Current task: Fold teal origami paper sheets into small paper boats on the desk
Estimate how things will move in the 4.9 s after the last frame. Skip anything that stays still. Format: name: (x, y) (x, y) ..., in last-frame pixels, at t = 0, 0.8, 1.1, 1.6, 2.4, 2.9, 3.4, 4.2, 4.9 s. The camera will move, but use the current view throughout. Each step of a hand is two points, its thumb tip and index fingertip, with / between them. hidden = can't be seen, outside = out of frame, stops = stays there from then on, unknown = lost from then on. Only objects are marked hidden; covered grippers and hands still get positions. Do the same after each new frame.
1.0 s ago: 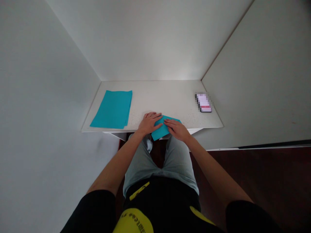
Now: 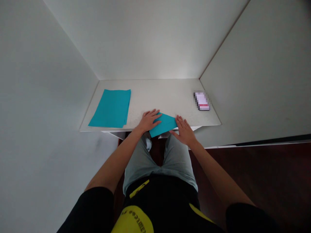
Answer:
folded teal origami paper: (162, 124) (163, 122) (163, 123) (161, 120) (162, 122) (165, 117) (163, 122) stops
left hand: (160, 121)/(162, 115) (155, 124)/(157, 123) (154, 122)/(158, 119) (164, 133)/(165, 122) (148, 131)/(152, 121) (149, 116)/(150, 118) (147, 119)/(150, 118) (163, 134)/(162, 121) (157, 132)/(154, 118)
right hand: (170, 131)/(174, 117) (173, 125)/(173, 121) (173, 119)/(175, 119) (161, 131)/(160, 120) (174, 129)/(172, 121) (178, 114)/(178, 114) (175, 117)/(173, 116) (161, 131)/(157, 119) (172, 131)/(171, 119)

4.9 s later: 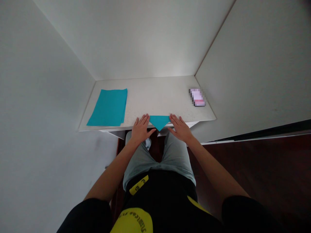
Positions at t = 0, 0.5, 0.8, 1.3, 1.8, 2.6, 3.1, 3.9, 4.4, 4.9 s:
folded teal origami paper: (159, 122) (160, 122) (161, 117) stops
left hand: (154, 129)/(151, 115) (150, 125)/(151, 121) (150, 121)/(151, 120) (151, 120)/(150, 116) (153, 123)/(150, 119) (153, 124)/(151, 116) (150, 123)/(154, 120) (151, 128)/(155, 121) (150, 126)/(155, 122) (152, 123)/(153, 123)
right hand: (169, 128)/(168, 116) (168, 123)/(168, 117) (169, 116)/(169, 117) (168, 119)/(171, 113) (168, 119)/(170, 111) (168, 119)/(169, 113) (175, 118)/(170, 117) (163, 120)/(162, 111) (169, 116)/(171, 107) (160, 121)/(156, 116)

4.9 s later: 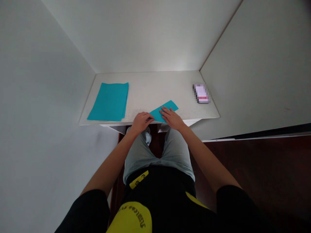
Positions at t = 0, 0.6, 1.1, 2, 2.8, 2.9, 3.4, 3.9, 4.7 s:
left hand: (153, 120)/(154, 120) (157, 120)/(156, 119) (154, 114)/(154, 107) (156, 116)/(153, 104) (151, 112)/(150, 104) (151, 113)/(150, 106) (152, 112)/(152, 108) (155, 122)/(157, 113) (155, 122)/(156, 116)
right hand: (162, 117)/(158, 112) (158, 118)/(160, 109) (162, 126)/(160, 115) (169, 116)/(168, 115) (174, 111)/(171, 105) (173, 111)/(171, 104) (174, 110)/(171, 108) (170, 115)/(167, 110) (169, 123)/(172, 110)

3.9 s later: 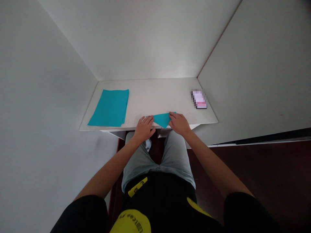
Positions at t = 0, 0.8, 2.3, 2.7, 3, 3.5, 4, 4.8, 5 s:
folded teal origami paper: (162, 120) (163, 122) (160, 113) (159, 113) (159, 113) (159, 113) (161, 114) (164, 118) (164, 118)
left hand: (154, 127)/(156, 118) (155, 127)/(156, 121) (150, 128)/(153, 120) (154, 131)/(152, 122) (153, 131)/(152, 121) (153, 130)/(151, 122) (155, 125)/(156, 126) (166, 125)/(170, 116) (166, 122)/(169, 115)
right hand: (169, 120)/(166, 115) (168, 129)/(171, 115) (154, 124)/(151, 116) (149, 121)/(148, 116) (148, 120)/(149, 114) (148, 120)/(149, 114) (172, 114)/(173, 110) (171, 113)/(170, 109) (171, 113)/(168, 112)

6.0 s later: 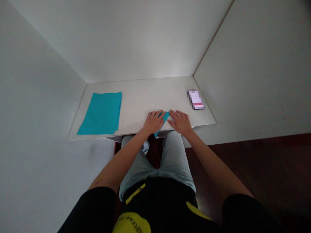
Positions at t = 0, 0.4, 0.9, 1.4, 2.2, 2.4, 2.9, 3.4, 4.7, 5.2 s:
folded teal origami paper: (161, 121) (161, 118) (160, 121) (159, 121) (158, 123) (158, 118) (155, 119) (155, 118) (156, 118) (153, 119)
left hand: (163, 120)/(166, 112) (161, 117)/(162, 110) (152, 132)/(153, 129) (145, 126)/(147, 127) (151, 127)/(152, 126) (150, 123)/(151, 122) (148, 118)/(150, 112) (146, 119)/(149, 115) (157, 125)/(156, 114) (157, 125)/(152, 109)
right hand: (169, 120)/(169, 112) (170, 121)/(171, 112) (169, 127)/(171, 120) (170, 126)/(169, 123) (163, 121)/(167, 111) (159, 121)/(161, 112) (164, 117)/(159, 112) (165, 117)/(162, 115) (161, 119)/(159, 116) (153, 117)/(150, 109)

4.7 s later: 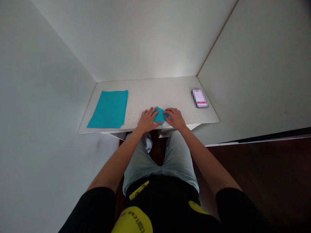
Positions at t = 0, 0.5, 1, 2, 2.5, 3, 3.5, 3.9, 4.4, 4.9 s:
folded teal origami paper: (160, 116) (157, 116) (160, 116) (160, 118) (158, 120) (159, 119) (160, 118) (160, 119) (160, 123) (160, 123)
left hand: (161, 122)/(160, 111) (161, 122)/(157, 107) (159, 120)/(157, 108) (158, 127)/(161, 120) (155, 120)/(155, 119) (152, 117)/(152, 114) (156, 126)/(159, 118) (157, 129)/(157, 117) (153, 127)/(157, 121) (153, 128)/(157, 121)
right hand: (165, 117)/(163, 114) (157, 114)/(154, 107) (165, 116)/(162, 108) (163, 128)/(163, 115) (166, 119)/(165, 118) (168, 117)/(166, 114) (158, 125)/(155, 116) (165, 128)/(165, 116) (177, 120)/(177, 114) (194, 99)/(200, 96)

